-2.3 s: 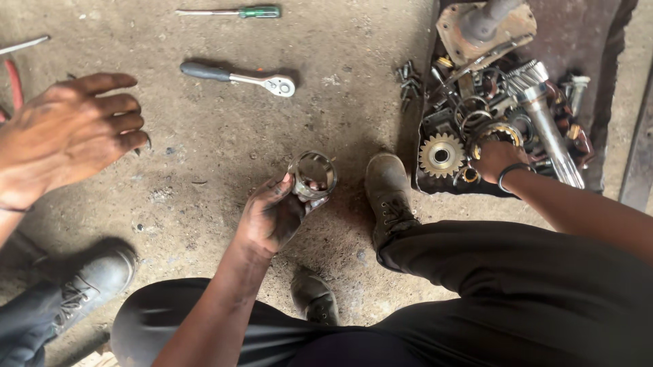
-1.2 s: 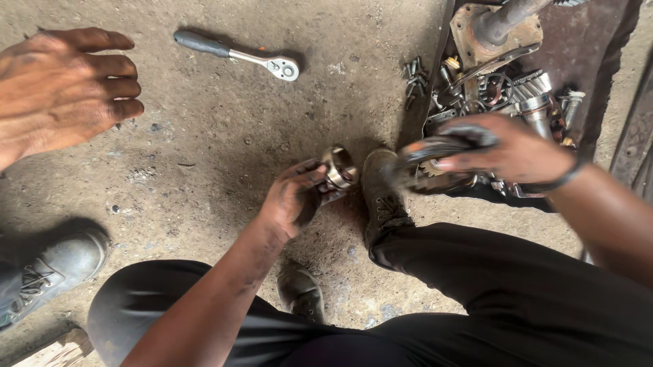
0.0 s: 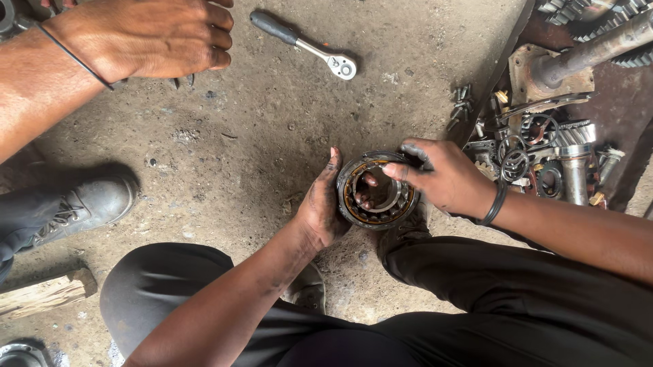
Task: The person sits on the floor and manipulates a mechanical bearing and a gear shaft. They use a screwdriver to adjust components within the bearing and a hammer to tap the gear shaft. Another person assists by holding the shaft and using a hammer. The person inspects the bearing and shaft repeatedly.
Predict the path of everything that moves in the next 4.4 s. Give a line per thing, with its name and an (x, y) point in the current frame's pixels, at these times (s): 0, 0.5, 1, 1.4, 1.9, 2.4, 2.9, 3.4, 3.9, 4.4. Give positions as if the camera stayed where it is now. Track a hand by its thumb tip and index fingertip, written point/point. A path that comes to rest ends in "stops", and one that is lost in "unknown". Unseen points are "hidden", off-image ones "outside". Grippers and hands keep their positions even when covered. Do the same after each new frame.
roller bearing with brass cage: (379, 191) (383, 191) (381, 190) (375, 182) (375, 190) (380, 186) (373, 180) stops
left hand: (328, 149)/(370, 174) (340, 149)/(378, 166) (364, 169)/(370, 167) (355, 167)/(356, 162) (356, 159)/(363, 167) (356, 157)/(361, 163) (356, 171)/(349, 163) (353, 171)/(354, 166) stops
right hand: (389, 172)/(402, 161) (397, 169)/(399, 172) (395, 167)/(394, 154) (390, 149)/(377, 159) (382, 157)/(372, 164) (393, 147)/(379, 162) (395, 170)/(387, 161) (402, 166)/(394, 167) stops

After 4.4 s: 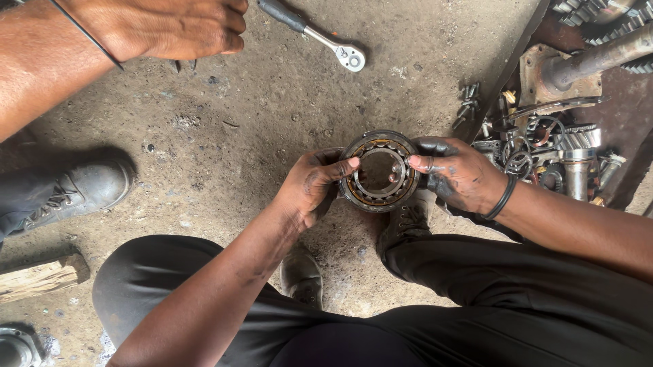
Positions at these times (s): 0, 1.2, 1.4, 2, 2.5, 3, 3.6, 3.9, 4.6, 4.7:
right hand: (412, 160)/(400, 158) (409, 161)/(396, 156) (409, 162)/(397, 156) (409, 158)/(400, 156) (398, 168)/(393, 154) stops

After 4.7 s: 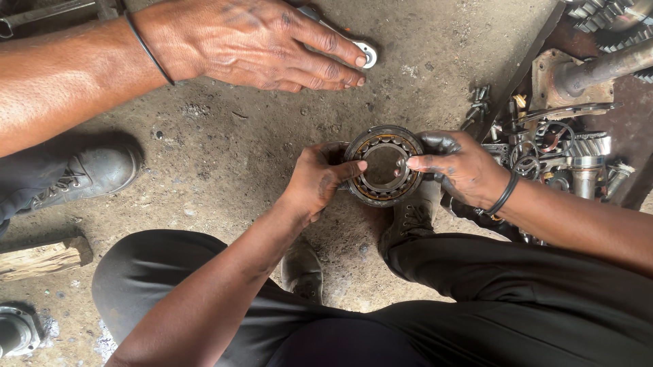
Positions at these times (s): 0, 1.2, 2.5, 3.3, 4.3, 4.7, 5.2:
roller bearing with brass cage: (386, 166) (356, 159) (358, 158) (389, 164) (388, 159) (384, 156) (382, 155)
steel inner race sleeve: (386, 167) (357, 159) (359, 158) (391, 163) (389, 160) (385, 158) (383, 156)
thin flat steel ring: hidden hidden (500, 167) (398, 164) (392, 160) (389, 156) (430, 118)
left hand: (366, 165)/(360, 156) (345, 155)/(343, 152) (349, 158)/(346, 155) (371, 166)/(368, 152) (370, 163)/(368, 151) (376, 166)/(367, 150) (370, 161)/(359, 149)
right hand: (411, 164)/(406, 153) (517, 184)/(519, 176) (536, 172)/(535, 150) (421, 155)/(431, 157) (409, 159)/(430, 130) (399, 155)/(421, 137) (423, 139)/(441, 141)

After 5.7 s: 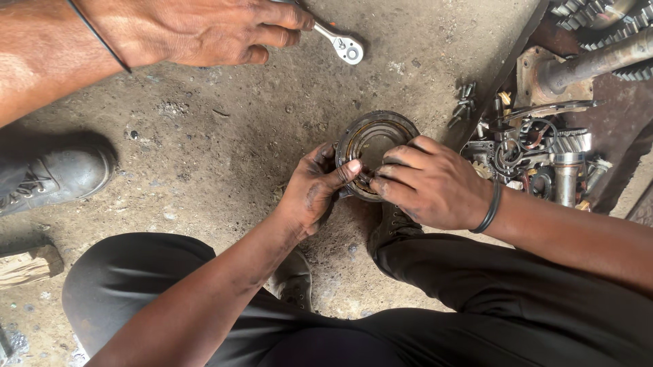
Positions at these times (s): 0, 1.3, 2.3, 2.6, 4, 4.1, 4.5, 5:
roller bearing with brass cage: (377, 155) (372, 153) (370, 153) (368, 154) (360, 144) (364, 146) (367, 155) (365, 157)
steel inner race sleeve: (377, 156) (373, 154) (370, 154) (368, 155) (363, 146) (367, 149) (369, 156) (367, 158)
thin flat steel ring: (382, 151) (374, 153) (371, 152) (369, 154) (367, 145) (371, 149) (373, 155) (373, 158)
left hand: (357, 163)/(357, 149) (353, 160)/(351, 144) (350, 154)/(345, 141) (349, 158)/(345, 145) (343, 162)/(360, 179) (336, 166)/(359, 177) (336, 150)/(347, 146) (353, 170)/(348, 157)
right hand: (389, 192)/(377, 183) (399, 172)/(397, 137) (395, 154)/(394, 128) (399, 156)/(405, 130) (386, 193)/(381, 160) (384, 199)/(378, 168) (381, 194)/(378, 175) (383, 193)/(380, 175)

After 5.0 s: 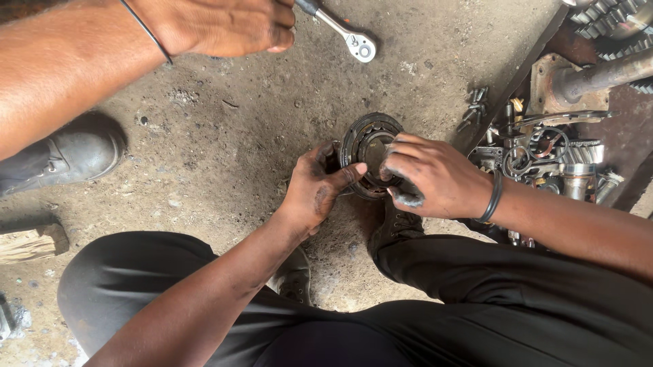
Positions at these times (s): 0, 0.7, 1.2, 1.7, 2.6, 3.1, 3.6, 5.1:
thin flat steel ring: (383, 156) (403, 143) (392, 152) (391, 155) (384, 151) (377, 157) stops
left hand: (363, 167)/(358, 153) (359, 163)/(354, 148) (361, 164)/(358, 149) (363, 167)/(362, 151) (357, 163)/(357, 144) (357, 160)/(354, 148) (356, 155)/(351, 146) (359, 163)/(350, 147)
right hand: (391, 192)/(390, 174) (428, 116)/(422, 115) (408, 134)/(410, 124) (399, 137)/(416, 135) (409, 126)/(407, 119) (405, 152)/(403, 129) (407, 161)/(395, 146) (390, 157)/(389, 146)

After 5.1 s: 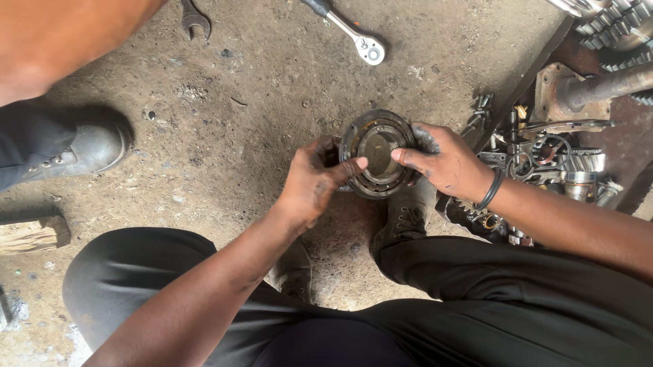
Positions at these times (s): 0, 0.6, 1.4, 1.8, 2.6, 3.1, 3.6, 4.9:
left hand: (363, 161)/(354, 145) (376, 172)/(364, 149) (358, 156)/(345, 143) (356, 155)/(356, 136) (361, 157)/(356, 144) stops
right hand: (395, 156)/(394, 144) (391, 150)/(410, 118) (389, 164)/(390, 152) (389, 186)/(373, 169) (397, 148)/(404, 135) (408, 150)/(415, 125) (406, 154)/(404, 128) (412, 153)/(415, 128)

